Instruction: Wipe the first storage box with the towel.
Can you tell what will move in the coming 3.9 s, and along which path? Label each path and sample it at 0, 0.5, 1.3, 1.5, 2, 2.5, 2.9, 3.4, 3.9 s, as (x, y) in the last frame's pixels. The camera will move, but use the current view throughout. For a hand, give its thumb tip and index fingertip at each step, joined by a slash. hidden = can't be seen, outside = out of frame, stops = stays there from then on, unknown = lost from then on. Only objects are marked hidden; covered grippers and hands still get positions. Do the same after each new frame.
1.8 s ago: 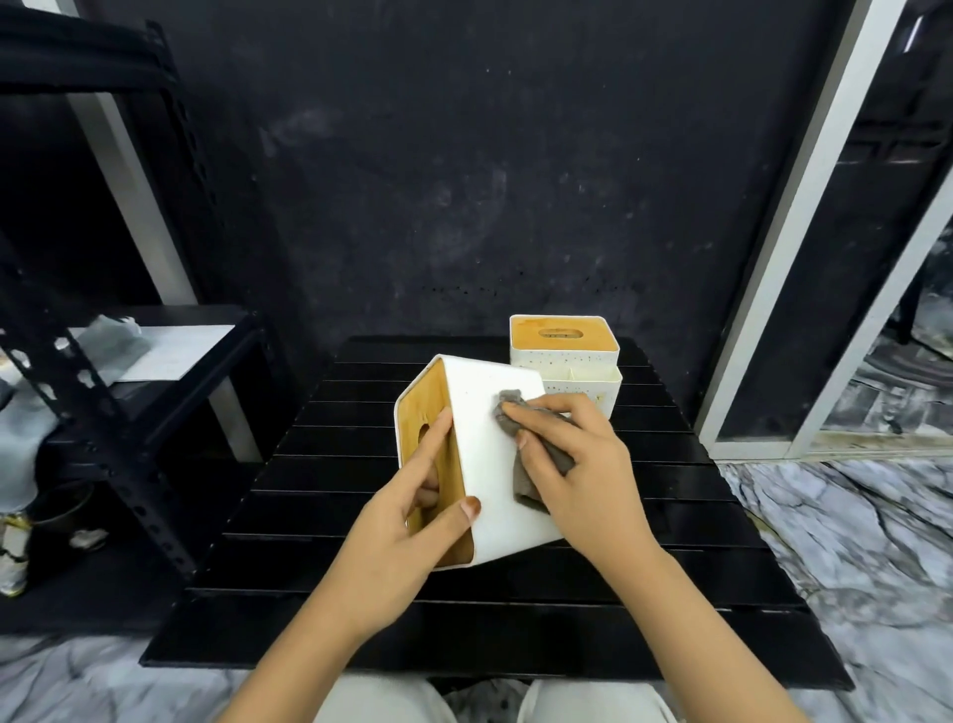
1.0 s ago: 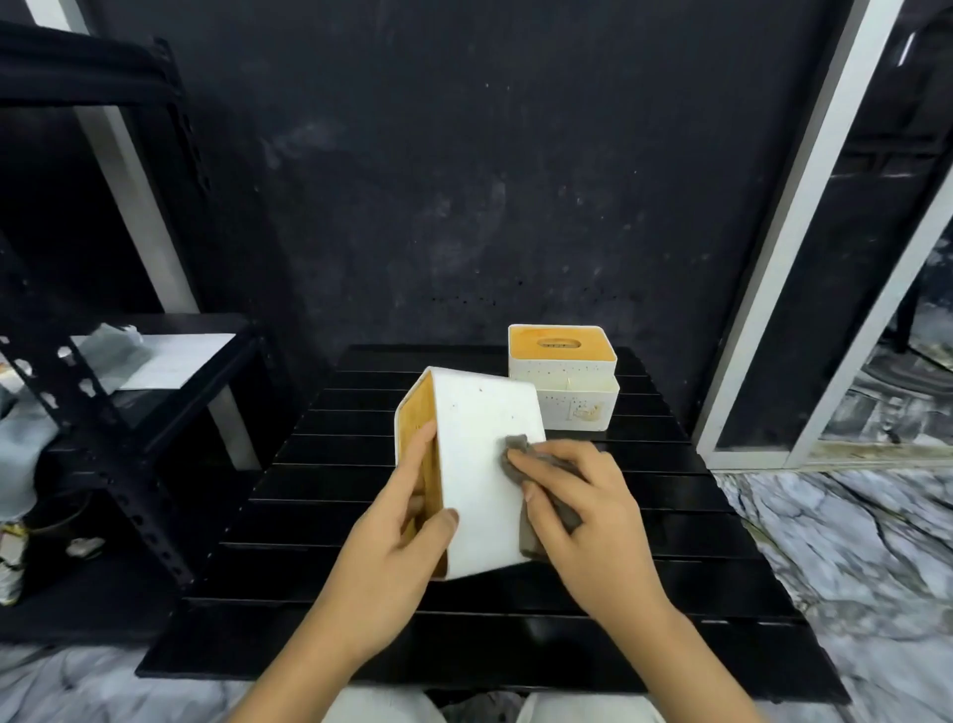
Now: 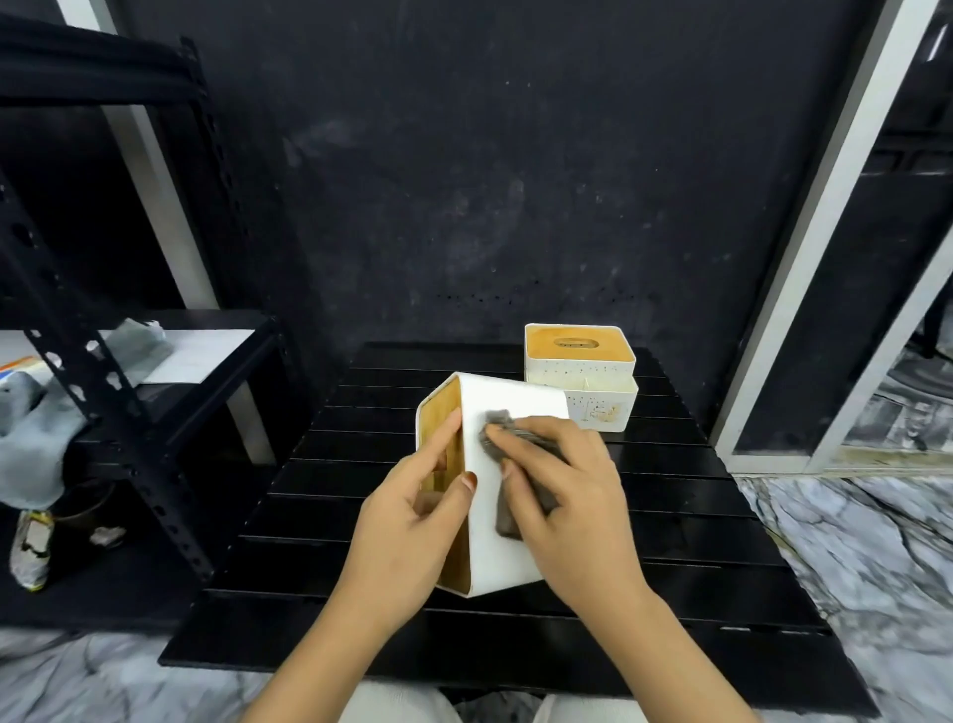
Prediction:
white tissue storage box with wooden lid: (491, 483) (501, 484) (491, 480) (484, 481) (488, 476) (493, 479) (505, 488) (513, 502) (506, 531)
gray towel: (515, 465) (536, 415) (522, 504) (524, 515) (507, 524) (562, 473) (524, 454) (569, 414) (593, 469)
left hand: (464, 475)/(458, 403) (464, 475)/(457, 401) (473, 476)/(464, 407) (467, 476)/(454, 410) (469, 469)/(453, 402) (483, 468)/(469, 402) (494, 488)/(492, 417) (496, 505)/(490, 429) (478, 472)/(465, 393)
right hand: (509, 459)/(491, 419) (530, 393)/(512, 362) (512, 506)/(495, 462) (516, 515)/(499, 470) (502, 518)/(487, 470) (555, 459)/(544, 420) (525, 443)/(511, 398) (561, 391)/(535, 371) (578, 419)/(559, 396)

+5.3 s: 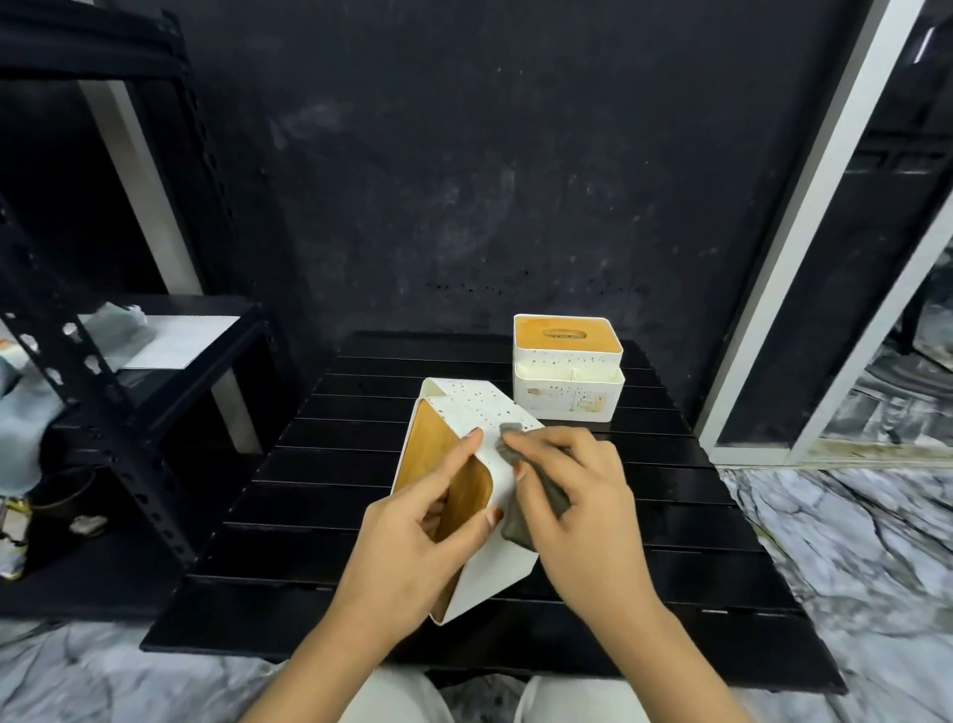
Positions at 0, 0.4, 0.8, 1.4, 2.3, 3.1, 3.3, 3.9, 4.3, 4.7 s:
white tissue storage box with wooden lid: (471, 495) (467, 489) (468, 488) (468, 462) (472, 466) (470, 451) stops
gray towel: (524, 486) (553, 477) (544, 487) (518, 498) (569, 480) (512, 478) (498, 451) (496, 437) (504, 433) (548, 466)
left hand: (495, 517)/(488, 432) (496, 501)/(478, 424) (469, 475)/(426, 398) (490, 512)/(449, 401) (491, 521)/(433, 394) (499, 540)/(447, 400) (501, 545)/(450, 402) (497, 544)/(445, 406) (496, 540)/(446, 403) (493, 534)/(437, 400)
right hand: (521, 463)/(502, 429) (544, 449)/(524, 421) (533, 469)/(514, 438) (500, 475)/(480, 451) (550, 458)/(538, 437) (497, 459)/(473, 435) (480, 429)/(463, 411) (478, 416)/(460, 397) (491, 412)/(475, 394) (532, 450)/(518, 428)

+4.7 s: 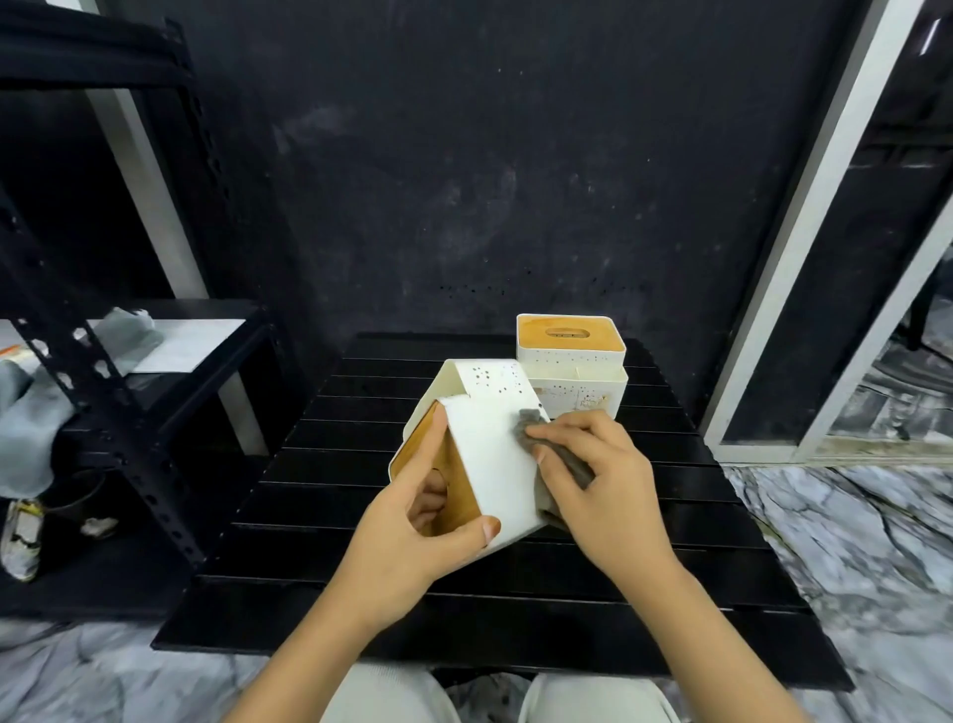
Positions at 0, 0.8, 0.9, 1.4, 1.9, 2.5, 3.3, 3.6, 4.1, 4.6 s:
white tissue storage box with wooden lid: (474, 453) (481, 467) (483, 468) (485, 470) (494, 480) (495, 480) (503, 476) (497, 475) (495, 482) (499, 492)
gray towel: (551, 465) (558, 474) (562, 474) (523, 456) (514, 456) (513, 437) (568, 443) (586, 497) (516, 485) (526, 426)
left hand: (497, 532)/(440, 401) (479, 493)/(435, 416) (475, 468)/(431, 407) (480, 494)/(446, 393) (492, 509)/(453, 405) (497, 512)/(457, 408) (493, 502)/(447, 401) (490, 497)/(443, 402) (478, 476)/(473, 404) (478, 487)/(456, 421)
right hand: (535, 449)/(522, 428) (539, 460)/(525, 440) (545, 458)/(533, 439) (511, 439)/(495, 417) (501, 438)/(486, 415) (504, 416)/(488, 396) (554, 426)/(545, 401) (576, 484)/(561, 450) (504, 470)/(489, 444) (518, 405)/(502, 381)

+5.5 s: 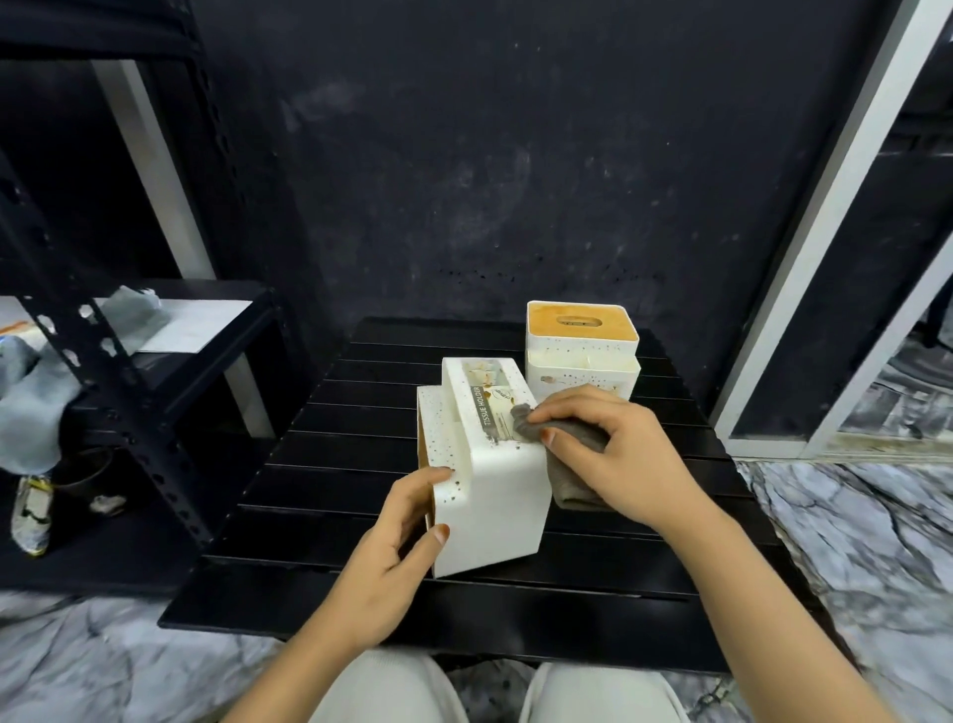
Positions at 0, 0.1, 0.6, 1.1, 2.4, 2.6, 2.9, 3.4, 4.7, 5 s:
white tissue storage box with wooden lid: (485, 468) (485, 465) (472, 454) (475, 455) (477, 466) (473, 465) (471, 468) stops
gray towel: (566, 456) (562, 457) (516, 484) (524, 476) (579, 423) (581, 447) (576, 476) (560, 426) (541, 451) (545, 419)
left hand: (449, 528)/(456, 472) (444, 516)/(443, 456) (486, 502)/(432, 417) (493, 491)/(434, 406) (460, 504)/(425, 408) (433, 486)/(396, 389) (450, 425)/(391, 373) (455, 426)/(399, 369) (449, 423)/(395, 365) (449, 421)/(400, 362)
right hand: (545, 434)/(524, 421) (539, 436)/(518, 424) (495, 461)/(470, 447) (499, 454)/(473, 440) (562, 402)/(543, 391) (562, 427)/(541, 414) (551, 456)/(531, 440) (533, 404)/(513, 398) (511, 437)/(491, 430) (517, 402)/(497, 396)

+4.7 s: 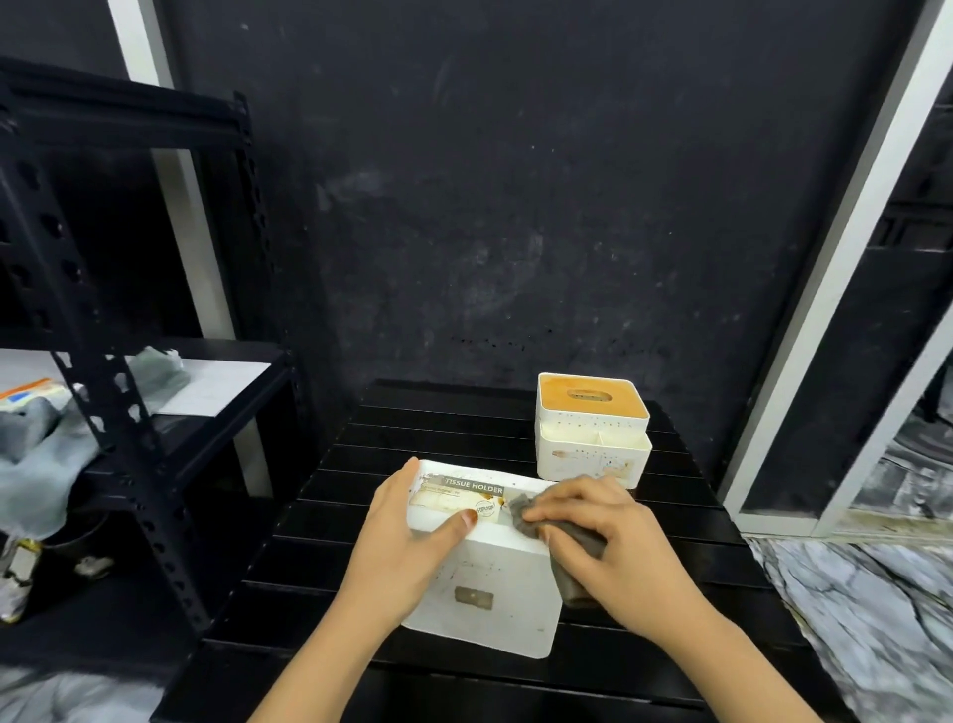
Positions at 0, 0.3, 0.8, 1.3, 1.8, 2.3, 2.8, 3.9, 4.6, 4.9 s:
white tissue storage box with wooden lid: (482, 555) (486, 557) (480, 567) (493, 566) (497, 565) (498, 566) (473, 581) (484, 592) (475, 593) (473, 592)
gray towel: (566, 546) (568, 509) (565, 595) (533, 508) (544, 521) (515, 459) (551, 509) (523, 512) (492, 555) (541, 578)
left hand: (470, 508)/(417, 444) (471, 507)/(422, 441) (464, 508)/(429, 455) (478, 534)/(432, 456) (480, 533)/(439, 453) (481, 534)/(456, 449) (419, 502)/(412, 471) (434, 533)/(415, 493) stops
right hand: (536, 529)/(515, 520) (539, 489)/(520, 484) (533, 575)/(506, 558) (493, 477)/(475, 474) (509, 497)/(489, 493) (487, 438)/(470, 435) (526, 477)/(510, 472) (481, 490)/(467, 491) (449, 526)/(426, 525) (502, 550)/(476, 539)

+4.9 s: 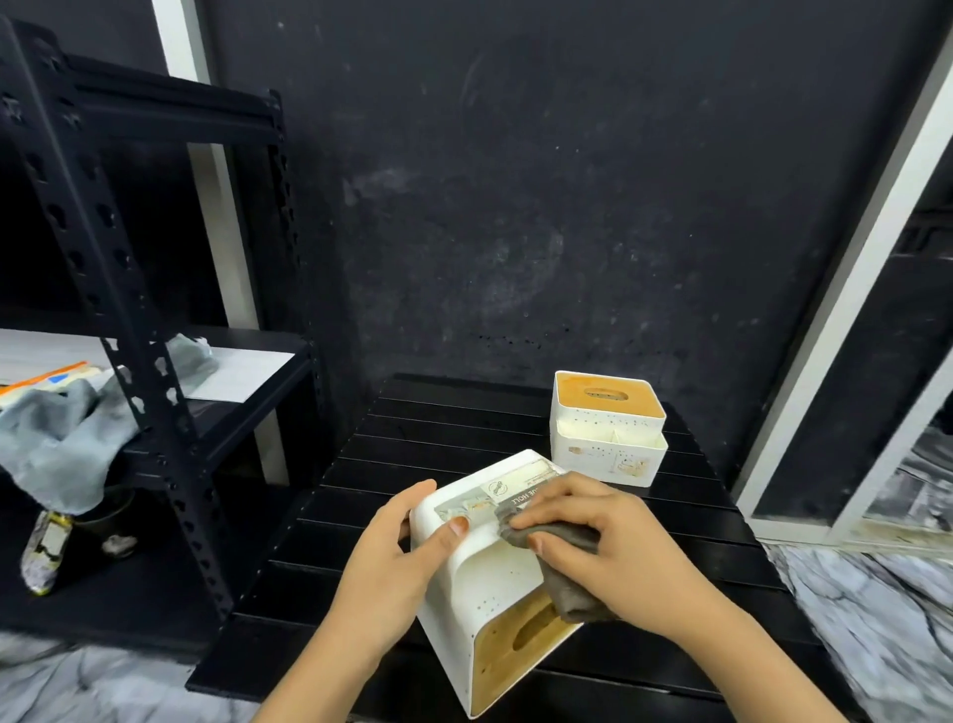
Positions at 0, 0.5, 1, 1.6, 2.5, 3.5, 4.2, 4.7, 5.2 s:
gray towel: (566, 564) (587, 551) (568, 549) (592, 530) (587, 532) (585, 576) (547, 618) (546, 603) (553, 590)
left hand: (461, 518)/(439, 479) (505, 509)/(499, 492) (497, 513)/(474, 470) (502, 512)/(484, 491) (499, 513)/(479, 488) (493, 514)/(476, 488) (495, 522)/(476, 487) (501, 522)/(474, 492) (506, 525)/(472, 487)
right hand: (528, 536)/(504, 524) (560, 529)/(568, 510) (546, 538)/(551, 525) (577, 511)/(575, 485) (577, 509)/(570, 484) (576, 560)/(560, 532) (541, 615)/(508, 575) (535, 607)/(507, 562) (531, 578)/(517, 546)

